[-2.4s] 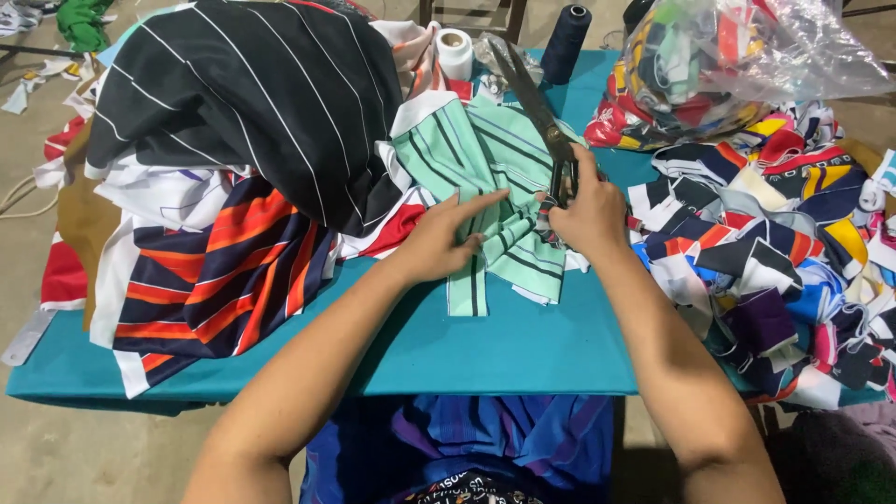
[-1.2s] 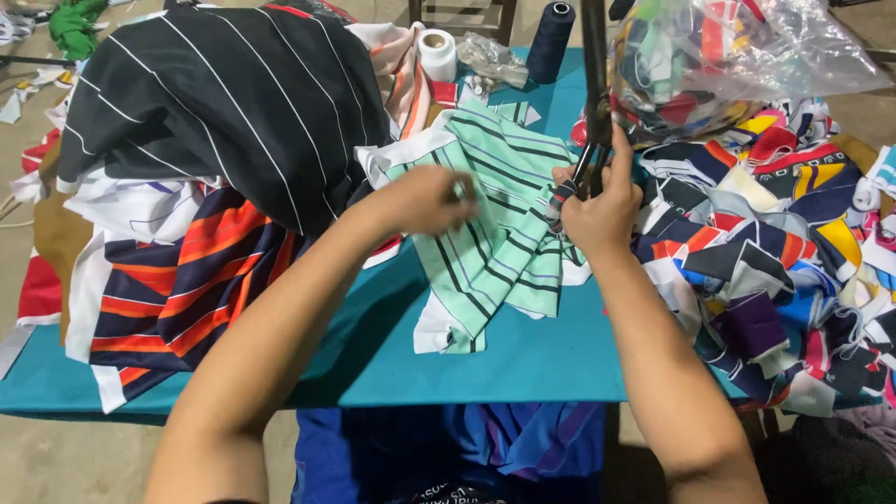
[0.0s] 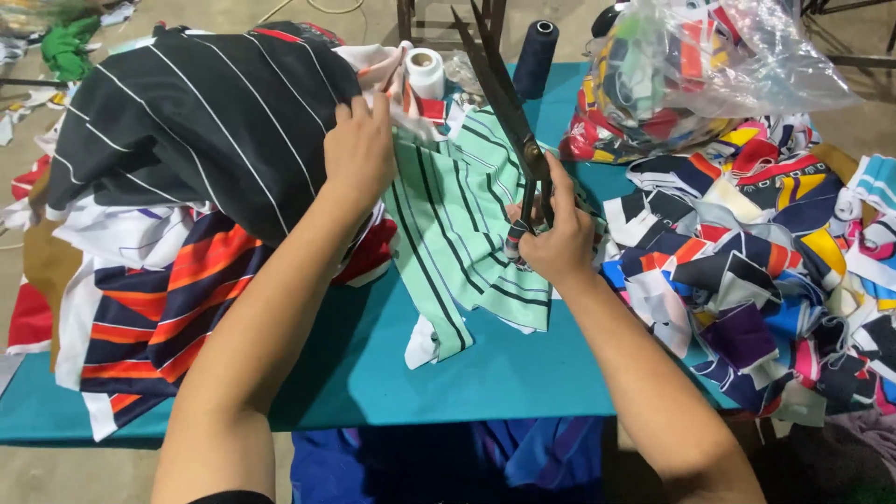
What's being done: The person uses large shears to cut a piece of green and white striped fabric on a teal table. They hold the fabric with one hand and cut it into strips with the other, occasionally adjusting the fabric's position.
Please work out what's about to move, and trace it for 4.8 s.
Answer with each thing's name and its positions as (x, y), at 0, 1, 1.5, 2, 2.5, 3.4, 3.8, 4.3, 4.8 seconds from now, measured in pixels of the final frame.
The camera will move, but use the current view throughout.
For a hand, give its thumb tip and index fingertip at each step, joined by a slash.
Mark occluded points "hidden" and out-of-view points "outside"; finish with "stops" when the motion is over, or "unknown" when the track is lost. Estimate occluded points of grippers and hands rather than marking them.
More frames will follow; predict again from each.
large black shears: (526, 146) (525, 151) (526, 150) (532, 150) (532, 152) (535, 187) (483, 218) (495, 236) (465, 245)
mint green striped fabric: (469, 217) (472, 214) (474, 217) (479, 211) (471, 211) (470, 214) (471, 198) (466, 210) (476, 212)
left hand: (379, 144)/(376, 104) (401, 234)/(407, 214) (425, 241)/(402, 236) (443, 229)/(443, 192) (435, 233)/(459, 222) (419, 234)/(459, 238) (390, 180)/(400, 159) (394, 188)/(385, 147) (399, 201)/(384, 147)
right hand: (515, 203)/(551, 154) (507, 212)/(542, 160) (508, 214)/(541, 162) (511, 210)/(548, 159) (507, 214)/(544, 163) (530, 215)/(515, 170) (557, 235)/(496, 214) (572, 242)/(499, 252) (527, 248)/(501, 307)

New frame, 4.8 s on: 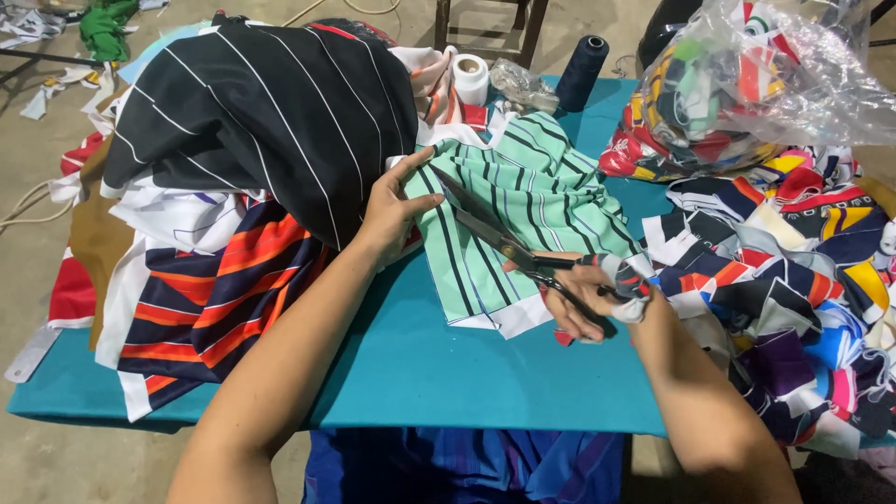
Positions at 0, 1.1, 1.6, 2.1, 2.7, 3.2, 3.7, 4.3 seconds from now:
large black shears: (514, 249) (487, 263) (477, 254) stops
left hand: (445, 201)/(435, 147) (457, 218)/(425, 133) (443, 181)/(434, 143) (431, 182)/(425, 142) (440, 185)/(426, 138) (436, 179)/(422, 136) (445, 199)/(424, 129) (453, 213)/(425, 136)
right hand: (579, 256)/(544, 313) (504, 298)/(477, 262) (488, 279)/(462, 271) (485, 296)/(457, 276) (490, 297)/(451, 267) (515, 312)/(456, 264) (515, 314)/(458, 272) (503, 314)/(457, 271)

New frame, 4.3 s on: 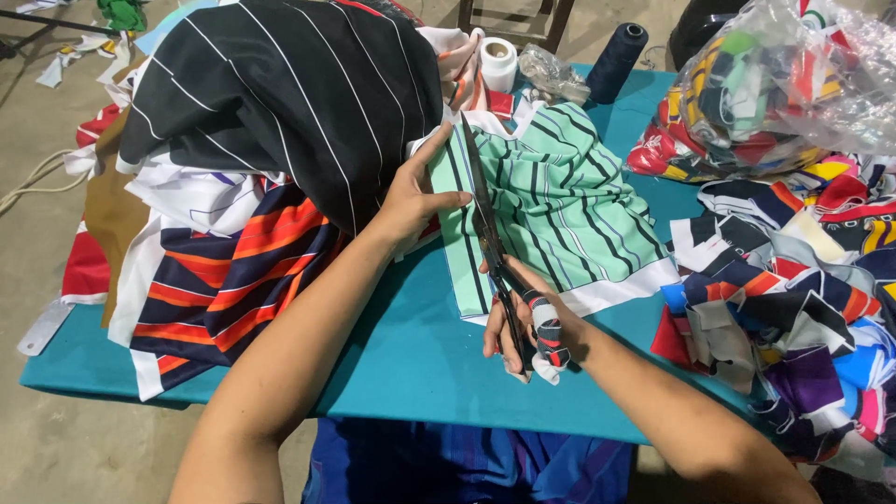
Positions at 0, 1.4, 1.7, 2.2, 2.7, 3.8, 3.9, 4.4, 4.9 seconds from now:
left hand: (474, 205)/(450, 124) (484, 217)/(455, 127) (485, 219)/(454, 127) (486, 224)/(455, 128) (488, 226)/(459, 128) (451, 159)/(448, 124) (450, 163)/(449, 123) (456, 169)/(450, 129) (452, 173)/(446, 125)
right hand: (524, 314)/(476, 266) (518, 311)/(475, 264) (510, 311)/(475, 265) (510, 306)/(476, 263) (507, 304)/(475, 262) (506, 304)/(470, 258) (507, 308)/(469, 260) (508, 304)/(471, 267) (516, 301)/(471, 267)

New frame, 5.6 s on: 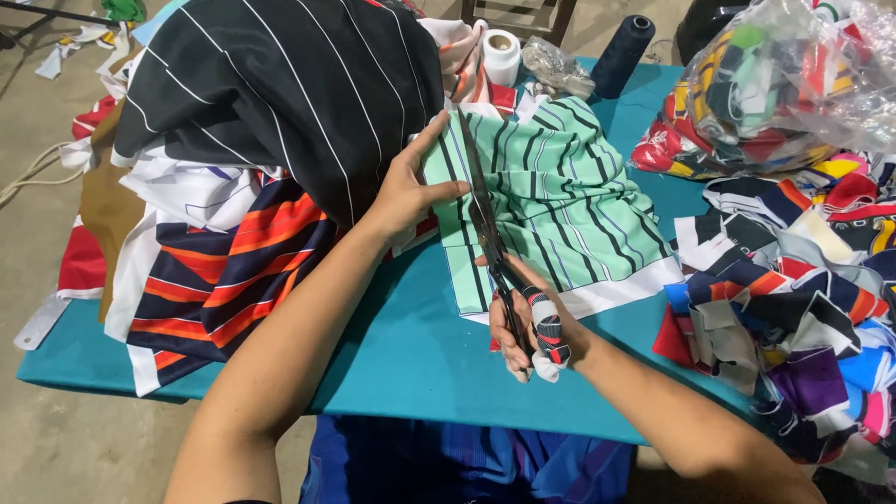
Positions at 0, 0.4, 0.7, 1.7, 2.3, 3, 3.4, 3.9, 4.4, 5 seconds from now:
left hand: (473, 192)/(449, 113) (481, 204)/(450, 112) (479, 205)/(447, 113) (482, 208)/(450, 112) (470, 184)/(448, 108) (482, 203)/(450, 112) (480, 205)/(446, 112) (484, 213)/(452, 117) stops
right hand: (515, 303)/(471, 261) (510, 306)/(472, 260) (509, 306)/(473, 262) (501, 321)/(481, 254) (497, 312)/(475, 257) (500, 309)/(477, 258) (498, 322)/(480, 253) (500, 327)/(483, 249) (507, 302)/(483, 251) (497, 307)/(485, 253)

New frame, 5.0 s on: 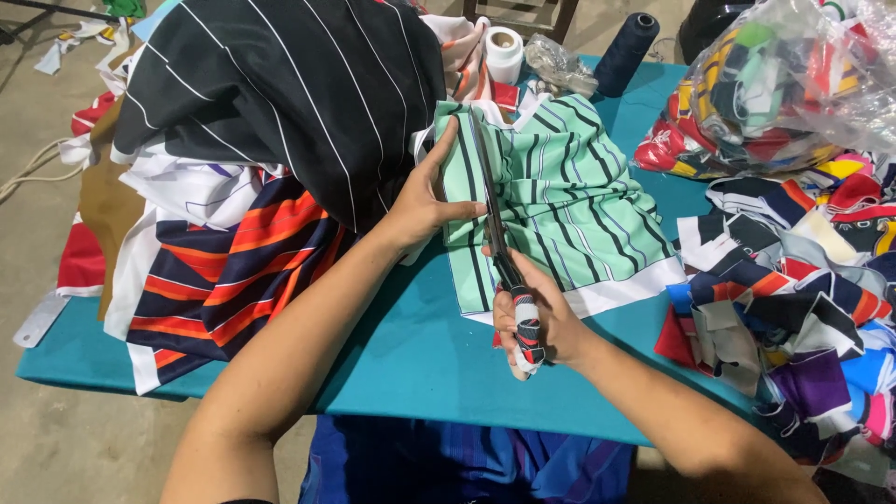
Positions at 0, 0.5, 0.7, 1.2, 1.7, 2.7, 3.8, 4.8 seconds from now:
large black shears: (497, 234) (489, 233) (488, 233) (597, 281) (668, 175) (652, 122) (637, 132) (578, 148)
mint green striped fabric: (543, 203) (539, 202) (540, 204) (540, 205) (545, 208) (558, 228) (561, 231) (585, 241)
left hand: (489, 218)/(456, 118) (447, 149)/(452, 115) (450, 165)/(452, 118) (449, 160)/(456, 141) (465, 182)/(484, 175) (516, 235)/(529, 220) (455, 202)/(472, 180) (530, 207)/(552, 194)
right hand: (500, 307)/(487, 252) (500, 299)/(481, 252) (504, 298)/(482, 251) (607, 363)/(593, 294) (684, 256)/(676, 209) (632, 185)/(681, 133) (614, 200)/(654, 142) (596, 222)/(609, 161)

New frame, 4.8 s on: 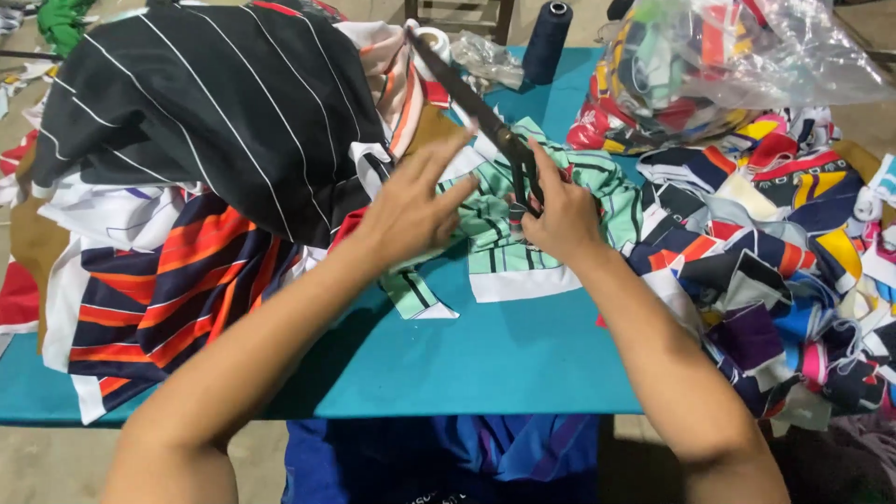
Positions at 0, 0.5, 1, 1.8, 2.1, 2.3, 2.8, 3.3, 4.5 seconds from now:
large black shears: (504, 136) (486, 163) (514, 146) (509, 127) (555, 110) (541, 112) (547, 116) (543, 112) (523, 131)
mint green striped fabric: (518, 224) (506, 226) (498, 223) (498, 226) (515, 217) (511, 219) (516, 222) (515, 210) (501, 213)
left hand: (457, 196)/(473, 181) (465, 192)/(471, 166) (447, 170)/(450, 145) (459, 209)/(460, 195) (464, 194)/(439, 200) (433, 177)/(423, 211) (491, 248)/(474, 249) (462, 148)/(459, 115) (441, 196)/(474, 187)
right hand: (533, 206)/(532, 144) (494, 232)/(513, 179) (552, 225)/(552, 157) (503, 192)/(527, 163) (549, 175)/(574, 146) (525, 169)/(554, 145) (520, 179)/(545, 152) (522, 173)/(550, 145) (505, 194)/(530, 148)

